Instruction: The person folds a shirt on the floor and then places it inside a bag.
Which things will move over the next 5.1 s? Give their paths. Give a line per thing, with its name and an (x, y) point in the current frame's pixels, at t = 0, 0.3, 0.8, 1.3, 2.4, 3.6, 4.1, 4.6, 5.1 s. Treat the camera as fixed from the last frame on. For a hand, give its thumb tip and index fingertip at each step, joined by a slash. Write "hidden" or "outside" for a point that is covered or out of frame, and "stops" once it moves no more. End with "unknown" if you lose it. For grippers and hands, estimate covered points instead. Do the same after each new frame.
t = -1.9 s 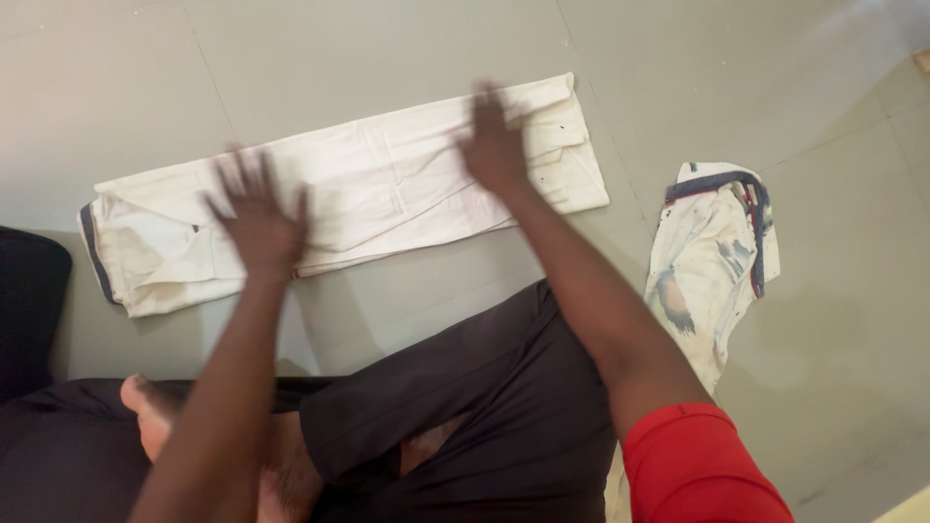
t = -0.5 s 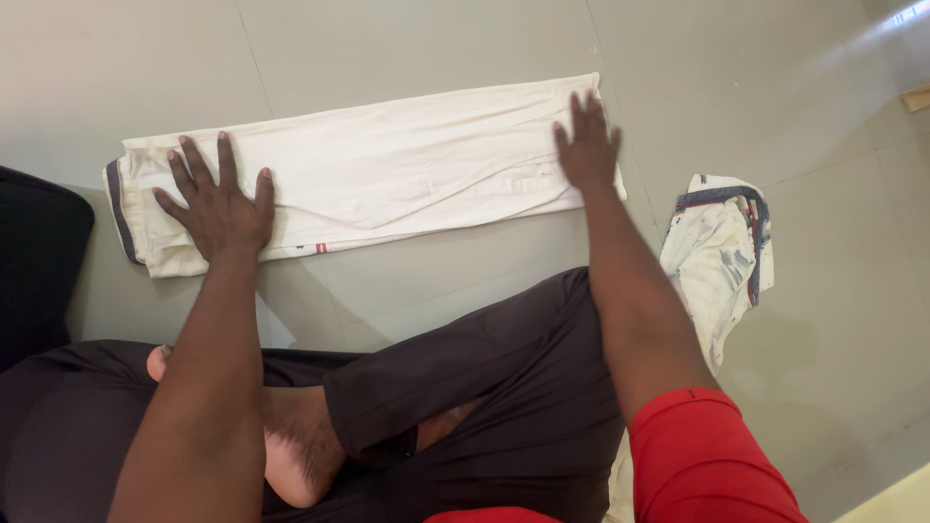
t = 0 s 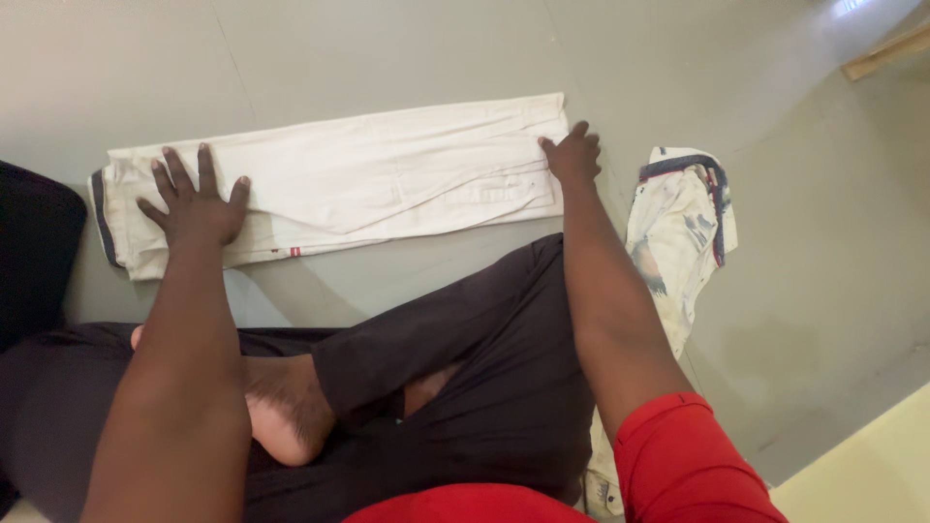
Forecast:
white shirt with navy and red collar: (341, 183) (349, 185) (342, 189) (290, 199) (304, 200) stops
left hand: (246, 180)/(200, 147) (342, 197)/(309, 157) (379, 186)/(356, 153) (331, 164)/(362, 161) (355, 179)/(359, 167) (354, 176)/(357, 168) (351, 173)/(344, 170) stops
right hand: (541, 143)/(581, 129) (547, 154)/(565, 149) (544, 132)/(561, 109) (439, 131)/(436, 129) (404, 171)/(413, 140) (411, 164)/(422, 132) stops

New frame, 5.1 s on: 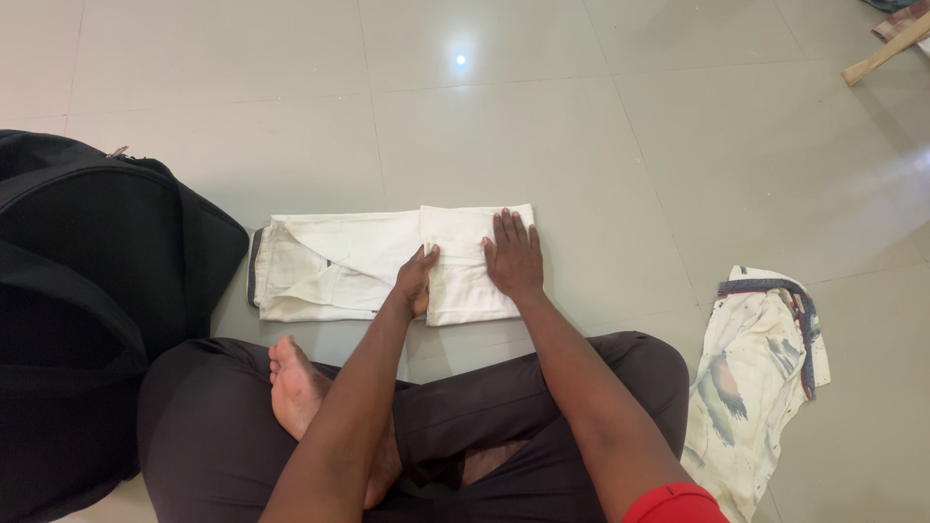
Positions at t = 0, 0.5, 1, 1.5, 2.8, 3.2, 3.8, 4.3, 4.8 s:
white shirt with navy and red collar: (395, 264) (393, 267) (392, 261) (390, 263) (458, 247) (452, 231) (454, 230) (456, 226) (444, 243)
left hand: (437, 248)/(429, 246) (435, 244)/(442, 241) (425, 239)/(434, 237) (436, 255)/(427, 227) (449, 249)/(436, 223) (400, 219)/(435, 215) (433, 221)/(435, 202) (423, 227)/(418, 218) (357, 199)/(406, 194)
right hand: (486, 241)/(500, 215) (496, 234)/(516, 209) (550, 219)/(556, 207) (506, 232)/(518, 207) (575, 219)/(579, 211) (468, 197)/(486, 188) (477, 236)/(486, 211) (496, 218)/(499, 203) (447, 323)/(423, 297)

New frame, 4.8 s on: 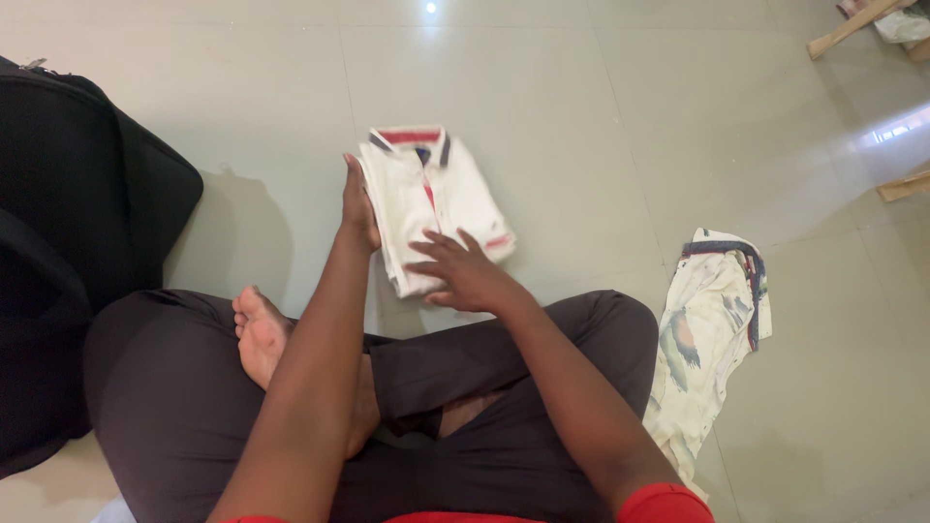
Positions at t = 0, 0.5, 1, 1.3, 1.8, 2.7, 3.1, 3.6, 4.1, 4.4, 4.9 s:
white shirt with navy and red collar: (433, 208) (429, 228) (422, 226) (424, 221) (423, 231) (423, 229) (429, 242) (437, 208) stops
left hand: (339, 155)/(391, 154) (380, 194)/(353, 199) (387, 244)/(365, 245) (382, 253)/(352, 238) (374, 211)/(344, 201) (354, 196)/(346, 200) (394, 267)/(349, 244) (379, 249)/(360, 228) (104, 379)/(84, 348) (101, 423)/(110, 396) (145, 417)/(142, 404)
right hand: (434, 290)/(410, 263) (493, 221)/(500, 215) (472, 251)/(484, 246) (475, 251)/(479, 248) (480, 215)/(492, 223) (473, 225)/(484, 222) (472, 249)/(487, 260) (471, 250)/(485, 238) (360, 367)/(377, 358) (359, 371)/(377, 375) (328, 422)/(365, 381)

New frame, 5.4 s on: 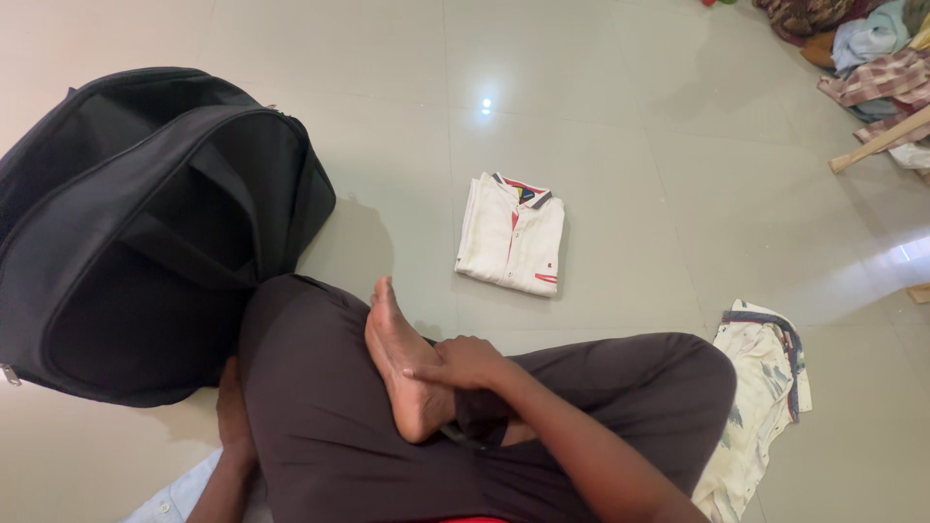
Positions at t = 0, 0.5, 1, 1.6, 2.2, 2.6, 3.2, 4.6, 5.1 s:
white shirt with navy and red collar: (511, 235) (511, 235) (511, 235) (511, 235) (511, 235) (511, 235) (511, 235) (538, 243) (536, 237)
black duffel bag: (150, 235) (150, 235) (150, 235) (150, 235) (150, 235) (150, 235) (159, 224) (467, 100) (467, 100)
left hand: (260, 375)/(240, 358) (265, 375)/(242, 356) (286, 374)/(273, 360) (284, 373)/(266, 352) (280, 372)/(259, 350) (272, 368)/(264, 352) (224, 320)/(213, 321) (521, 227)/(514, 195) (511, 251)/(481, 230)
right hand: (406, 375)/(445, 373) (460, 315)/(495, 307) (461, 311)/(491, 311) (441, 369)/(439, 372) (453, 382)/(449, 375) (452, 365)/(446, 356) (520, 315)/(520, 307) (561, 255)/(577, 251) (556, 252)/(572, 250)

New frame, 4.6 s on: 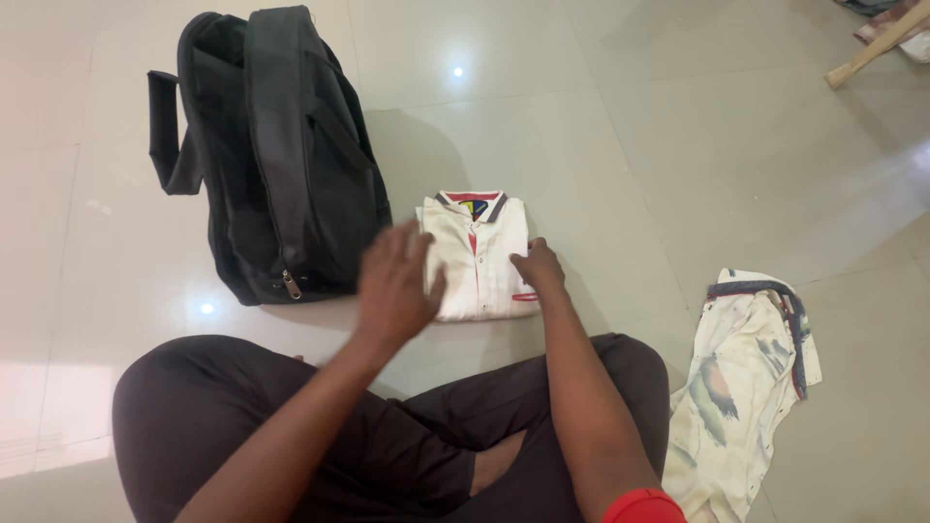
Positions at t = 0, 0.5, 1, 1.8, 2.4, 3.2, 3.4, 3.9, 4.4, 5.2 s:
white shirt with navy and red collar: (478, 257) (470, 259) (466, 259) (472, 251) (475, 257) (481, 252) (509, 231) (548, 188) (340, 181) (370, 205)
black duffel bag: (283, 163) (283, 163) (283, 163) (283, 163) (283, 163) (291, 163) (318, 183) (345, 215) (349, 230) (346, 234)
left hand: (431, 267)/(411, 232) (446, 275)/(408, 258) (444, 298)/(412, 283) (457, 305)/(457, 278) (324, 207)/(264, 162) (356, 212)/(342, 216) (418, 238)/(397, 248) (303, 208)/(289, 208) (283, 215)/(261, 172) (288, 218)/(265, 170)
right hand: (513, 258)/(533, 247) (507, 254)/(527, 246) (506, 266)/(521, 236) (467, 267)/(474, 257) (466, 265)/(477, 253) (473, 255)/(489, 251) (499, 238)/(518, 243) (544, 207)/(562, 214) (354, 211)/(380, 197) (333, 182)/(338, 161)

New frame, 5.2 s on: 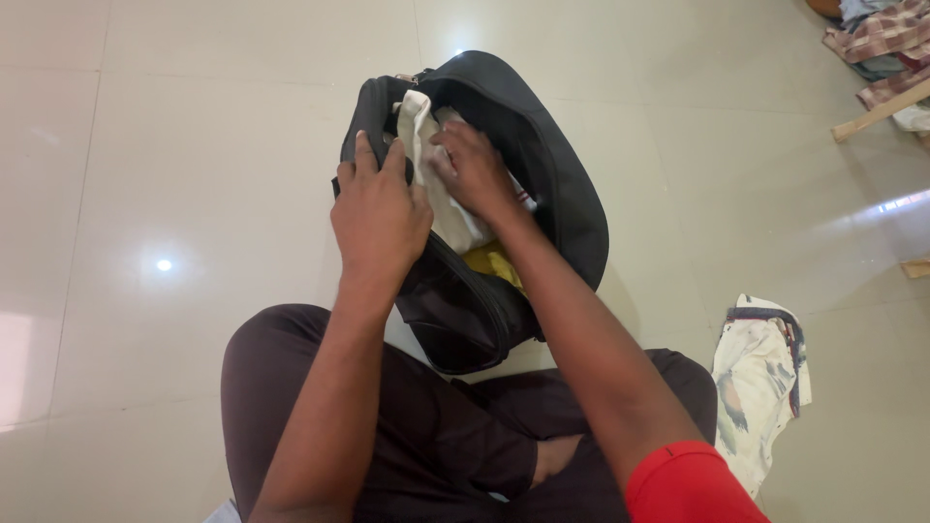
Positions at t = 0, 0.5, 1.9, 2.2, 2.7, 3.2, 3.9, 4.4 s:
white shirt with navy and red collar: (450, 189) (476, 170) hidden hidden hidden hidden hidden hidden
black duffel bag: (472, 215) (466, 211) (493, 219) (489, 216) (307, 207) (165, 208) (173, 215) (173, 215)
left hand: (412, 191)/(397, 141) (413, 188)/(401, 134) (460, 161)/(467, 164) (446, 162)/(457, 153) (270, 198)/(247, 183) (43, 316)/(62, 320) (139, 244)/(107, 248) (420, 263)/(404, 238)
right hand: (428, 162)/(432, 142) (420, 200)/(417, 160) (571, 271)/(558, 237) (580, 268)/(574, 238) (578, 261)/(568, 245) (453, 396)/(455, 392) (463, 371)/(458, 361) (650, 293)/(653, 279)

